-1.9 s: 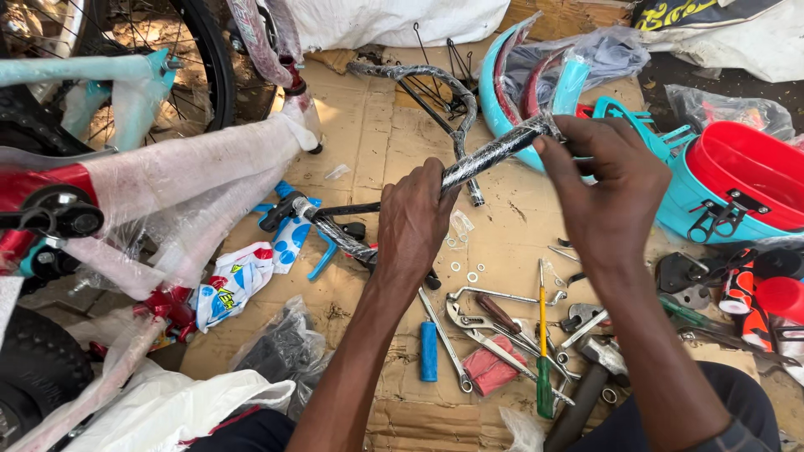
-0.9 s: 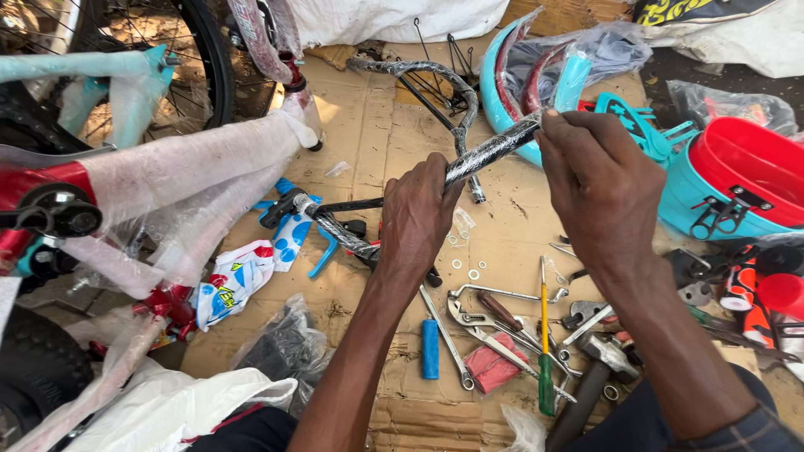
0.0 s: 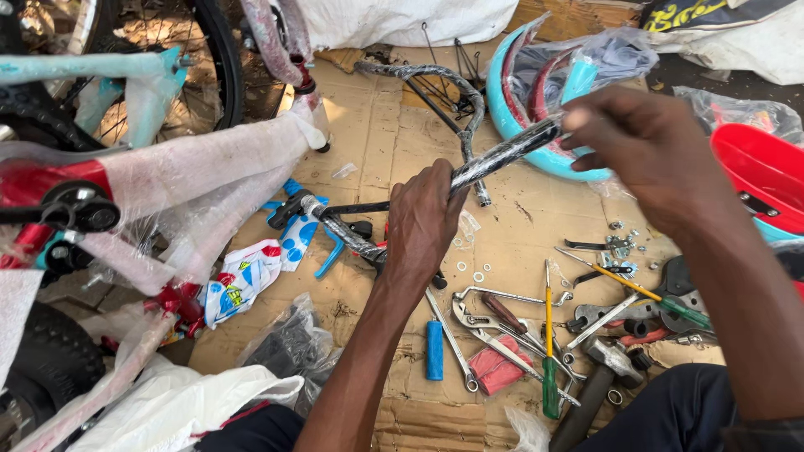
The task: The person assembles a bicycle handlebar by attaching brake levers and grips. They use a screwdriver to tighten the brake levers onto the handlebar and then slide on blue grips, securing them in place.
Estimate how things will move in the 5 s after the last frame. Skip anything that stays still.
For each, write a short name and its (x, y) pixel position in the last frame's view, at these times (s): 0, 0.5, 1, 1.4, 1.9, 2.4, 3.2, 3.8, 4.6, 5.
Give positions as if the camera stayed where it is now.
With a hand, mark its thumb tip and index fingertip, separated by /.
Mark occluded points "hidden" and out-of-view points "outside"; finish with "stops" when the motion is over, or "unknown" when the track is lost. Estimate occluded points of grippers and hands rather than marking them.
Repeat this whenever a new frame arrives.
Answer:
clear plastic wrap: (538, 134) (542, 141) (531, 153) (525, 126) (505, 156) (474, 158) (505, 177) (461, 151) (478, 193) (492, 186)
left hand: (466, 188)/(445, 190) (467, 188)/(447, 191) (468, 190)/(446, 198) (467, 188)/(444, 194) (463, 190)/(441, 194) (461, 186)/(439, 188) (464, 187)/(441, 188) (472, 172)/(456, 188) (473, 210)/(464, 202) (451, 163)/(448, 172)
right hand: (567, 125)/(560, 117) (566, 164)/(561, 165) (547, 153)/(542, 150) (515, 73)/(509, 72) (515, 139)/(534, 138) (480, 131)/(493, 125) (519, 165)/(518, 165) (453, 140)/(443, 141) (492, 208)/(490, 179) (492, 193)/(488, 186)

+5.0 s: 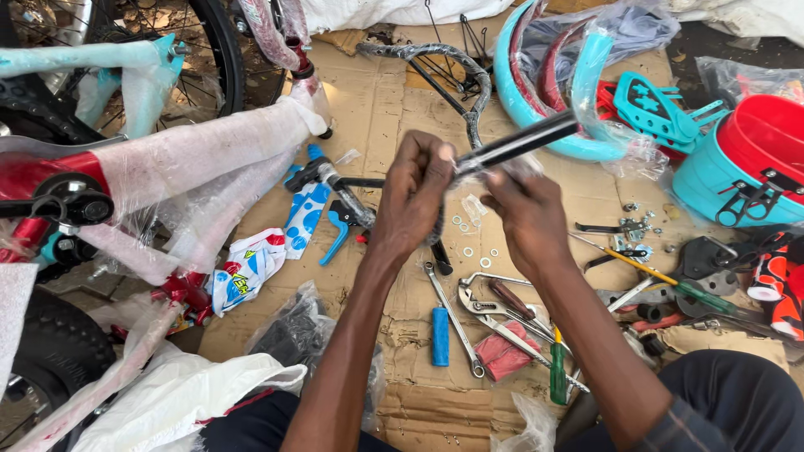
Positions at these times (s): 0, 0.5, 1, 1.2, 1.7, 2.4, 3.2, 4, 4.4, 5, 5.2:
black bicycle handlebar: (383, 195) (378, 192) (406, 201) (405, 201) (384, 199) (393, 195) stops
blue and black brake lever: (340, 226) (340, 226) (340, 226) (340, 226) (340, 226) (323, 220) (498, 287) (534, 78) (531, 61) (533, 71) (536, 90)
clear plastic wrap: (490, 169) (451, 184) (428, 197) (418, 195) hidden hidden hidden hidden hidden hidden hidden
left hand: (446, 147)/(444, 157) (439, 149)/(441, 168) (418, 191)/(389, 206) (414, 206)/(383, 192) (487, 176)/(462, 166) (527, 189)/(509, 142) (510, 174)/(476, 166) (489, 165)/(470, 158) (484, 166)/(467, 155) (489, 165)/(474, 147) (489, 167)/(471, 162)
right hand: (491, 177)/(487, 170) (443, 215)/(448, 226) (463, 207)/(471, 164) (429, 187)/(432, 177) (447, 306)/(429, 301) (340, 262)/(329, 233) (522, 262)/(485, 261) (546, 52)/(512, 45) (512, 65)/(497, 49) (533, 89)/(510, 59) (526, 110)/(500, 59)

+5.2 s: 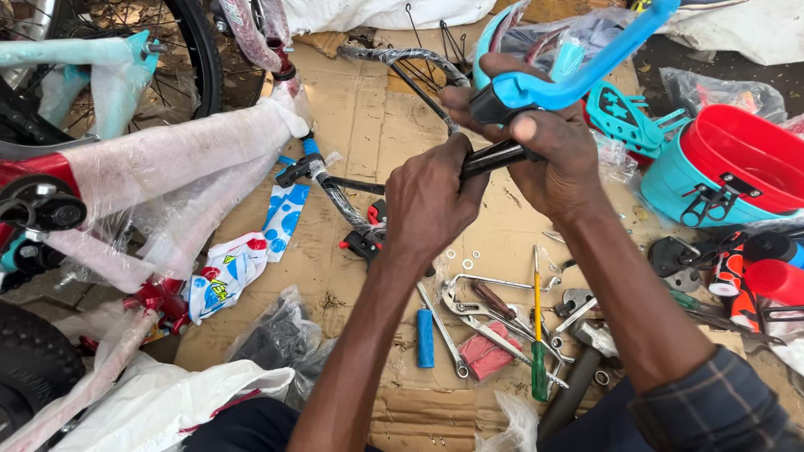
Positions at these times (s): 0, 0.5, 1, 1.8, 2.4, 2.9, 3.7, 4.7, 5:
black bicycle handlebar: (384, 198) (369, 200) (365, 201) (364, 199) (369, 194) (358, 191) stops
blue and black brake lever: (534, 94) (520, 127) (510, 97) (438, 166) (443, 163) (445, 150) (437, 157) (439, 168) (435, 169)
blue rubber grip: (425, 339) (425, 339) (425, 339) (425, 339) (425, 339) (424, 356) (597, 131) (557, 147) (522, 135)
left hand: (479, 170)/(460, 165) (460, 176)/(438, 181) (447, 156)/(422, 195) (447, 182)/(430, 177) (452, 188)/(435, 172) (439, 180)/(433, 164) (428, 189)/(423, 184) stops
right hand: (521, 114)/(494, 62) (528, 152)/(482, 118) (510, 112)/(480, 101) (441, 192)/(409, 145) (467, 205)/(450, 162) (441, 364)/(418, 348) (598, 157)/(589, 109) (525, 156)/(538, 168) (482, 178)/(514, 186)

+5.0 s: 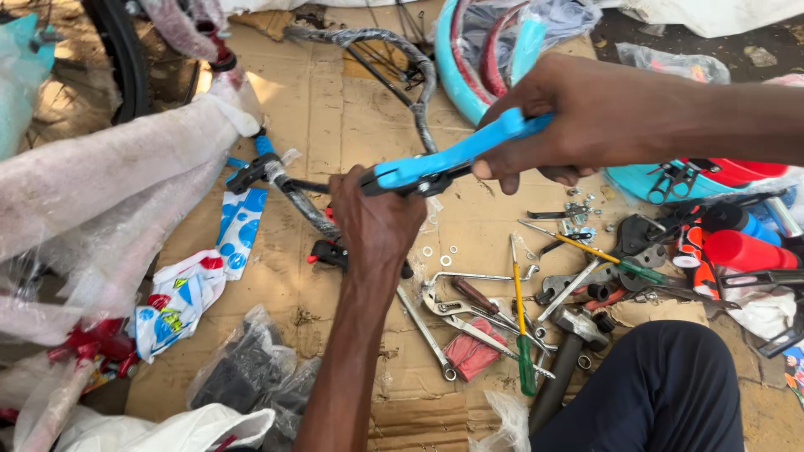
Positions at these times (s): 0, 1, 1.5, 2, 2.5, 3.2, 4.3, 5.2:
black bicycle handlebar: (333, 198) (340, 199) (353, 201) (337, 191) (344, 195) (351, 191) (341, 194) (456, 194)
blue and black brake lever: (421, 168) (412, 157) (383, 155) (371, 151) (392, 160) (403, 160) (411, 145) (578, 235)
blue rubber grip: (528, 128) (507, 147) (512, 140) (498, 134) (510, 145) (520, 147) (490, 144) (684, 297)
left hand: (413, 183)/(403, 185) (419, 176)/(412, 170) (407, 168)/(406, 149) (414, 161)/(417, 136) (411, 167)/(406, 163) (427, 168)/(419, 162) (427, 162)/(414, 155) (556, 253)/(556, 186)
right hand: (479, 178)/(514, 184) (570, 245)/(536, 234) (605, 384)/(592, 360) (595, 397)/(590, 366) (597, 400)/(598, 361) (621, 334)/(634, 276) (450, 198)/(475, 162) (596, 142)/(572, 96)

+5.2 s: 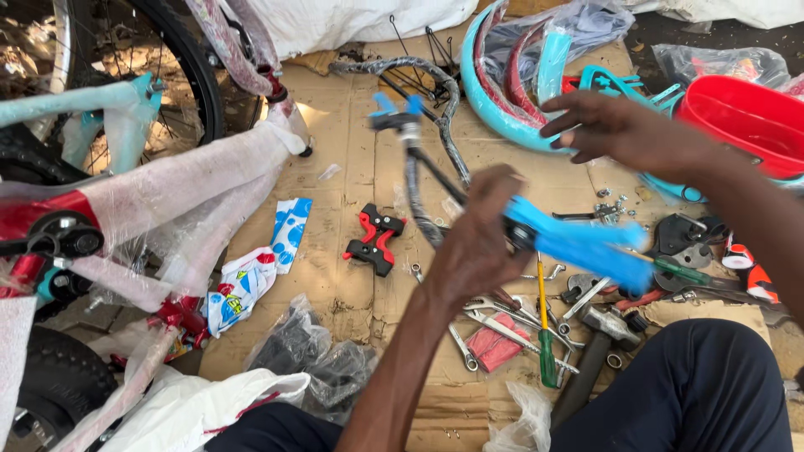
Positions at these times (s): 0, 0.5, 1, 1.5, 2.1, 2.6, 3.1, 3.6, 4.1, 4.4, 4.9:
black bicycle handlebar: (440, 195) (503, 206) (438, 191) (428, 186) (430, 184) (427, 180) (427, 185) (425, 180) (429, 182) (432, 180) (435, 169)
blue and black brake lever: (546, 226) (437, 225) (285, 170) (271, 178) (275, 174) (276, 171) (277, 177) (280, 173) (282, 173) (281, 171) (280, 196)
blue rubber grip: (601, 261) (430, 291) (265, 227) (249, 228) (241, 226) (242, 218) (243, 224) (245, 220) (247, 218) (244, 218) (261, 249)
left hand: (532, 244)/(521, 184) (473, 239)/(435, 177) (319, 172)/(317, 163) (298, 164)/(303, 174) (283, 174)/(296, 164) (285, 167)/(293, 160) (288, 171)/(297, 165) (269, 167)/(302, 159) (283, 164)/(303, 157) (285, 165)/(302, 162) (254, 216)/(293, 177)
right hand: (565, 145)/(547, 108) (540, 188)/(549, 129) (543, 190)/(569, 101) (572, 172)/(576, 120) (537, 184)/(562, 108) (542, 166)/(547, 113) (544, 174)/(546, 114) (557, 179)/(580, 100) (563, 178)/(582, 103) (558, 179)/(577, 108) (539, 214)/(586, 143)

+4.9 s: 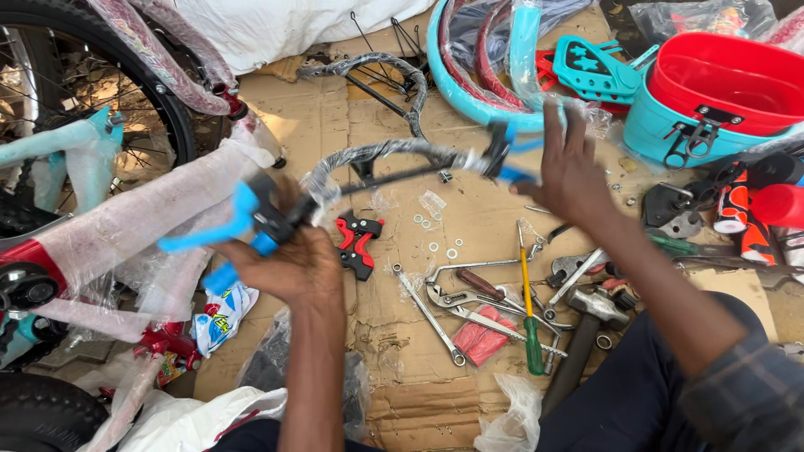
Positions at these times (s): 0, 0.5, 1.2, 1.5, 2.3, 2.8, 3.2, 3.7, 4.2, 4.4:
black bicycle handlebar: (396, 166) (393, 177) (388, 171) (376, 174) (376, 181) (369, 188) (371, 188) (372, 190) (377, 185) (383, 185)
blue and black brake lever: (241, 216) (285, 222) (283, 191) (280, 195) (277, 196) (279, 224) (285, 226) (291, 228) (297, 225) (298, 226)
blue rubber grip: (229, 271) (270, 275) (270, 246) (268, 247) (266, 250) (264, 276) (266, 280) (272, 282) (279, 278) (279, 276)
yellow screwdriver with green handle: (528, 303) (509, 298) (368, 308) (328, 320) (313, 332) (309, 334) (347, 330) (327, 338) (322, 325) (330, 328)
clear plastic wrap: (322, 196) (351, 219) (339, 186) (333, 187) (330, 193) (327, 202) (333, 205) (333, 207) (339, 202) (342, 202)
left hand: (216, 241)/(252, 195) (258, 232)/(287, 200) (330, 203)/(291, 191) (326, 204)/(287, 191) (320, 209)/(283, 199) (255, 235)/(270, 221) (265, 233)/(277, 224) (268, 237)/(287, 219) (275, 235)/(292, 220) (278, 234)/(294, 219)
right hand: (515, 195)/(550, 116) (509, 310)/(517, 271) (447, 336)/(427, 283) (439, 335)/(416, 288) (438, 324)/(410, 289) (440, 353)/(404, 301) (446, 317)/(437, 313) (421, 353)/(423, 327) (423, 349)/(422, 318) (416, 358)/(419, 331)

